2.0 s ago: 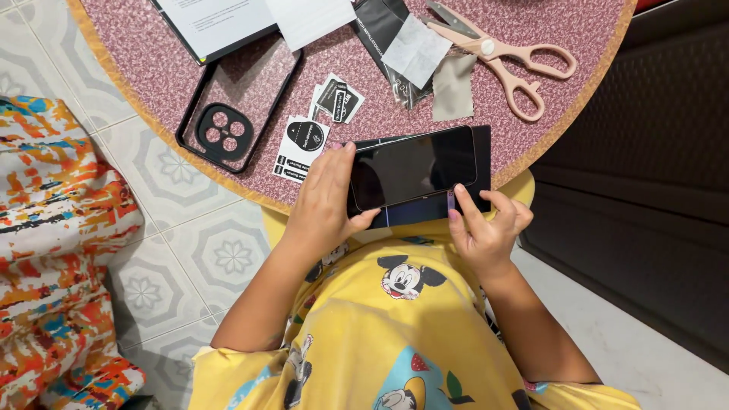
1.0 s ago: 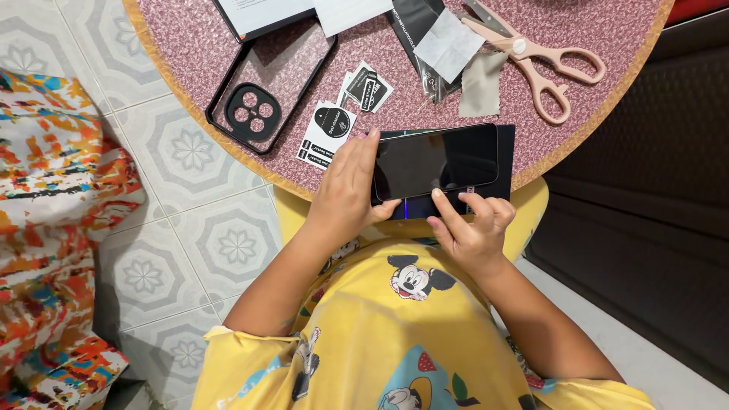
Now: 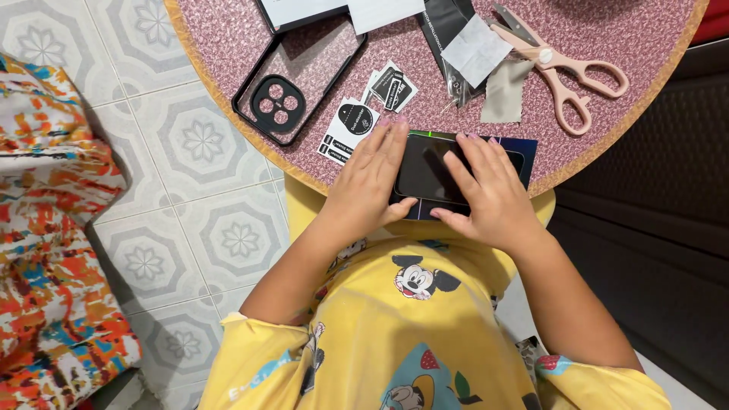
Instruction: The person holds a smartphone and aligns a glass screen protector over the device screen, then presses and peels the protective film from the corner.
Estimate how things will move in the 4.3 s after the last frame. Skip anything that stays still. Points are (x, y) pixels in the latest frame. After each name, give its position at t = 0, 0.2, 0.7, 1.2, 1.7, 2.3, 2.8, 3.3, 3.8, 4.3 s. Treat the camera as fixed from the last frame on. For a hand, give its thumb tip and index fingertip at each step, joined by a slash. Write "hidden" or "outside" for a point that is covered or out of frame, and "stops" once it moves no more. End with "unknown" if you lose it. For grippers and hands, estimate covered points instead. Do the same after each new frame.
black smartphone with glass screen protector: (456, 171) (455, 170) (453, 168) (453, 170) (452, 168) (456, 169) (457, 166) (457, 166) (464, 167) (458, 225)
left hand: (412, 202)/(401, 127) (394, 205)/(380, 163) (417, 196)/(389, 177) (399, 191)/(386, 183) (390, 186)/(384, 182) (397, 186)/(386, 182) (397, 174)/(382, 181) (401, 167)/(383, 179) (407, 196)/(401, 153) (427, 218)/(417, 173)

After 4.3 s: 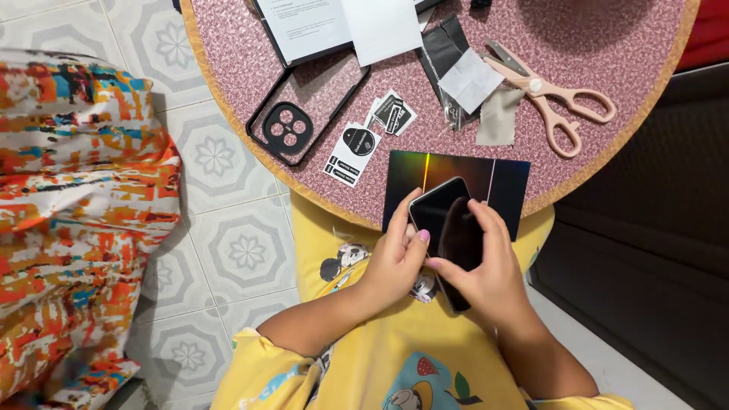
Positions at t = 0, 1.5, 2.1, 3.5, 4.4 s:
black smartphone with glass screen protector: (453, 243) (443, 336) (441, 334) (433, 340) (427, 336)
left hand: (424, 236)/(415, 193) (420, 295)/(426, 297) (417, 294)/(423, 294) (409, 294)/(412, 298) (402, 279)/(401, 292)
right hand: (434, 261)/(474, 205) (452, 299)/(458, 265) (452, 301)/(460, 267) (439, 315)/(447, 276) (453, 312)/(443, 272)

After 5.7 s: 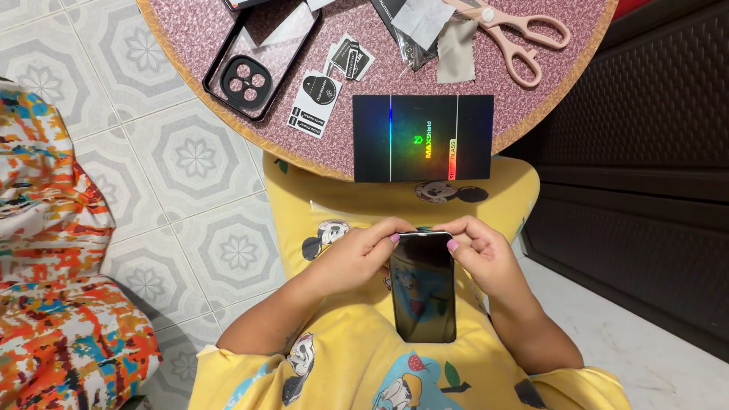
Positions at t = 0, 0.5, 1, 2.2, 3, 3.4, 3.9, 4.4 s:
black smartphone with glass screen protector: (423, 287) (425, 286) (425, 284) (418, 229) (413, 213) (412, 202) (412, 198) (409, 192)
left hand: (397, 238)/(412, 236) (398, 241)/(412, 232) (400, 234)/(409, 232) (375, 174)/(389, 178) (363, 159)/(376, 165) (352, 158)/(365, 159) (347, 163)/(359, 159) (351, 171)/(358, 163)
right hand: (450, 241)/(438, 232) (451, 240)/(441, 234) (440, 229)/(446, 229) (464, 215)/(402, 226) (466, 241)/(424, 214) (471, 237)/(451, 206) (450, 254)/(467, 199) (437, 253)/(474, 187)

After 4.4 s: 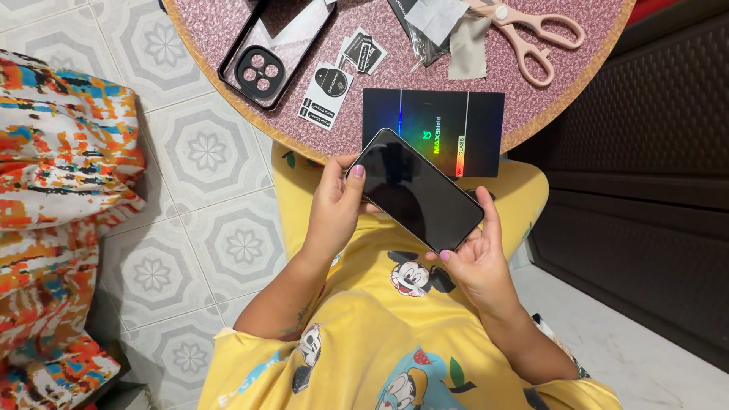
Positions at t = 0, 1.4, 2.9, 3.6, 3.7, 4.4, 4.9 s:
black smartphone with glass screen protector: (417, 191) (415, 197) (414, 198) (431, 228) (432, 231) (426, 244) (420, 252)
left hand: (360, 168)/(366, 161) (377, 179)/(370, 157) (392, 185)/(386, 158) (419, 239)/(425, 220) (421, 241)/(427, 225) (413, 252)/(421, 228) (407, 262)/(398, 244)
right hand: (443, 253)/(481, 188) (453, 232)/(462, 210) (445, 240)/(439, 237) (459, 211)/(466, 179) (463, 208)/(472, 173) (481, 219)/(471, 203) (462, 214)/(472, 223)

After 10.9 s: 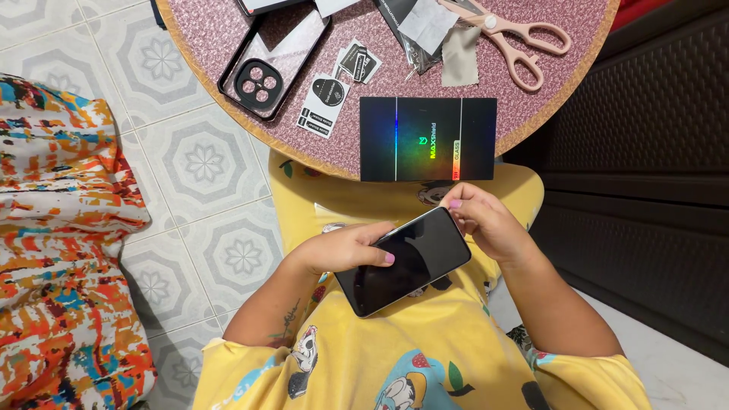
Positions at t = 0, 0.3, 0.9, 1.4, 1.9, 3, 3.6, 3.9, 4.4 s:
left hand: (392, 259)/(406, 247) (392, 262)/(403, 250) (395, 261)/(404, 250) (393, 260)/(405, 250) (389, 258)/(403, 243) (386, 258)/(400, 245) (388, 270)/(395, 255) stops
right hand: (454, 205)/(449, 207) (448, 212)/(446, 210) (445, 212)/(446, 205) (446, 211)/(448, 198) (449, 211)/(449, 198) (450, 210)/(453, 198) (453, 225)/(460, 211) (449, 226)/(457, 212) (444, 228)/(453, 211)

